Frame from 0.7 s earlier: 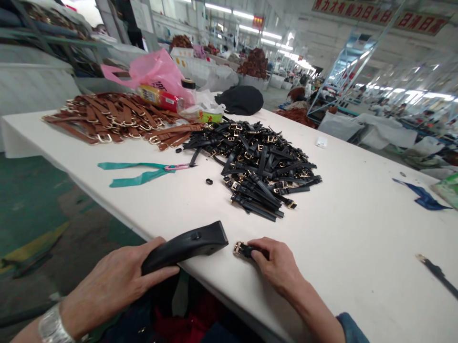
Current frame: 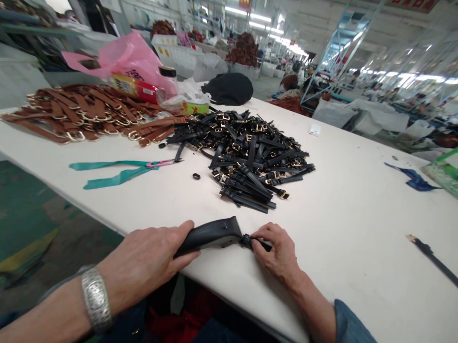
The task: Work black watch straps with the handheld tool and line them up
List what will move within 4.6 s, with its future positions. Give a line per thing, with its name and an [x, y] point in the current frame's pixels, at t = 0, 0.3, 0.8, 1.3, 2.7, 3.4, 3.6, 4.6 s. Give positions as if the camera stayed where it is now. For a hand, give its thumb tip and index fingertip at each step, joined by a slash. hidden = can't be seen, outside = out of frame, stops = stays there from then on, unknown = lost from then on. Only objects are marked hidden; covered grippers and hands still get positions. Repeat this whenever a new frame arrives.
black handheld trimmer with hose: [204, 235] [205, 234] [205, 234] [204, 238] [215, 229] [212, 232] [211, 230] [196, 243]
black watch strap with gold buckle: [262, 245] [262, 249] [269, 252] [268, 251] [266, 248] [265, 250] [266, 250] [262, 256]
left hand: [194, 250]/[186, 245] [192, 248]/[186, 242] [193, 249]/[187, 240] [189, 250]/[186, 244] [204, 238]/[200, 231] [200, 243]/[195, 235] [198, 243]/[193, 235] [179, 254]/[177, 248]
right hand: [255, 242]/[248, 242] [255, 245]/[248, 242] [252, 244]/[250, 253] [251, 230]/[250, 238] [254, 248]/[251, 243] [257, 251]/[253, 246] [262, 253]/[257, 249] [257, 257]/[251, 254]

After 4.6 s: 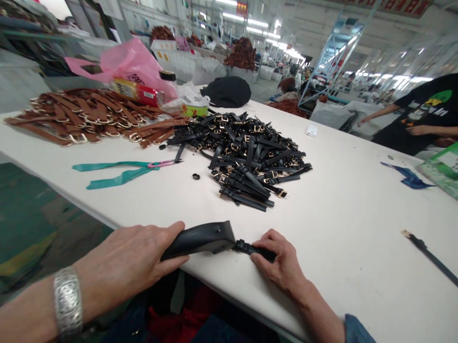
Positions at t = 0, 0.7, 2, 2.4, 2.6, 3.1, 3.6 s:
black handheld trimmer with hose: [196, 240] [192, 250] [230, 246] [230, 245] [225, 242] [200, 238] [201, 225]
left hand: [179, 250]/[177, 245] [173, 258]/[172, 256] [202, 245]/[215, 245] [199, 248]/[212, 246] [209, 245]/[213, 242] [183, 248]/[181, 239] [187, 234]/[181, 227]
right hand: [256, 253]/[250, 250] [255, 254]/[249, 252] [259, 261]/[252, 239] [260, 263]/[253, 235] [262, 261]/[256, 225] [260, 262]/[252, 240] [255, 255]/[249, 254]

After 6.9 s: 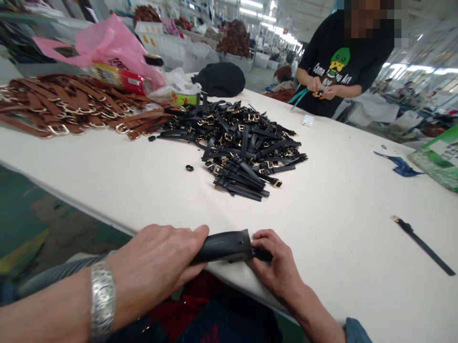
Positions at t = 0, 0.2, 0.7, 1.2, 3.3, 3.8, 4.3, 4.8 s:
black handheld trimmer with hose: [213, 248] [218, 236] [216, 233] [213, 234] hidden hidden hidden [230, 213]
black watch strap with gold buckle: [262, 254] [259, 254] [256, 254] [255, 254] [312, 222] [422, 226] stops
black watch strap with gold buckle: [266, 177] [266, 177] [266, 177] [266, 177] [266, 177] [270, 188] [274, 197] [275, 225]
left hand: [197, 260]/[196, 254] [205, 246]/[200, 237] [200, 244]/[197, 235] [198, 246]/[194, 237] unknown
right hand: [252, 257]/[247, 252] [253, 257]/[250, 250] [251, 257]/[247, 251] [249, 255]/[243, 250] [310, 226]/[307, 224] unknown

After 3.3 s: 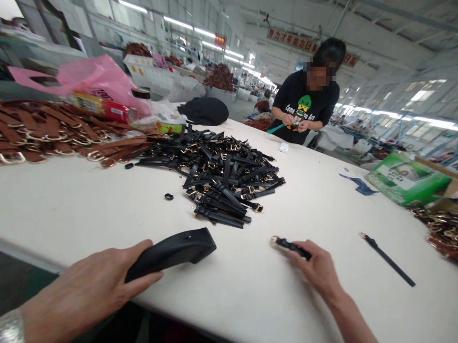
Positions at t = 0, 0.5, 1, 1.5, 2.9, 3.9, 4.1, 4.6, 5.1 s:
black handheld trimmer with hose: hidden hidden hidden [212, 246] [176, 256] [178, 278] [178, 278] [175, 287] [179, 279]
black watch strap with gold buckle: [293, 248] [383, 243] stops
black watch strap with gold buckle: [248, 203] [252, 214] [257, 224] [258, 255] [234, 267] [244, 282] [243, 282] [248, 283] [250, 284]

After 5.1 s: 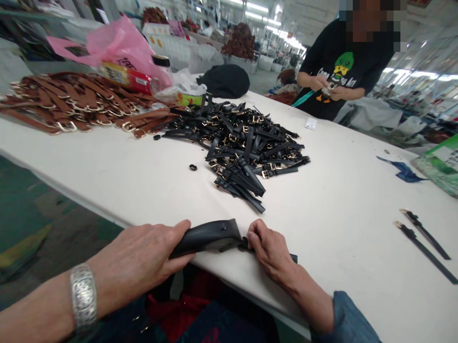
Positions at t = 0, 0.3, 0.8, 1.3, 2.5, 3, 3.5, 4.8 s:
black handheld trimmer with hose: [204, 237] [205, 239] [198, 237] [214, 230] [218, 223] [233, 240] hidden [213, 215]
left hand: [186, 250]/[181, 248] [188, 249]/[184, 246] [184, 248]/[179, 245] [197, 242]/[190, 237] [200, 235]/[194, 230] [213, 245]/[211, 245] unknown
right hand: [249, 236]/[247, 240] [247, 232]/[246, 235] [256, 248]/[253, 243] [252, 251]/[250, 248] [252, 250]/[250, 247] [265, 258]/[264, 250] [265, 255]/[267, 252] [265, 255]/[263, 256]

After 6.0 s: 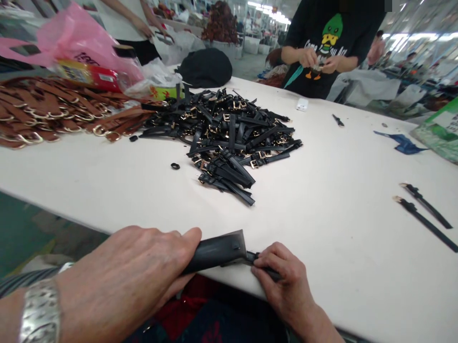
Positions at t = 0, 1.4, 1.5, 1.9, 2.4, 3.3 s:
black handheld trimmer with hose: [206, 254] [187, 240] [189, 247] [202, 232] [209, 234] [224, 239]
black watch strap with gold buckle: [265, 266] [258, 259] [258, 258] [256, 256] [264, 254] [260, 256]
left hand: [182, 258]/[191, 256] [162, 250]/[164, 249] [164, 253]/[168, 251] [183, 247]/[180, 241] unknown
right hand: [259, 263]/[255, 274] [258, 260]/[250, 259] [256, 259]/[250, 260] [259, 259]/[252, 260] [260, 259]/[255, 241] [262, 255]/[265, 245]

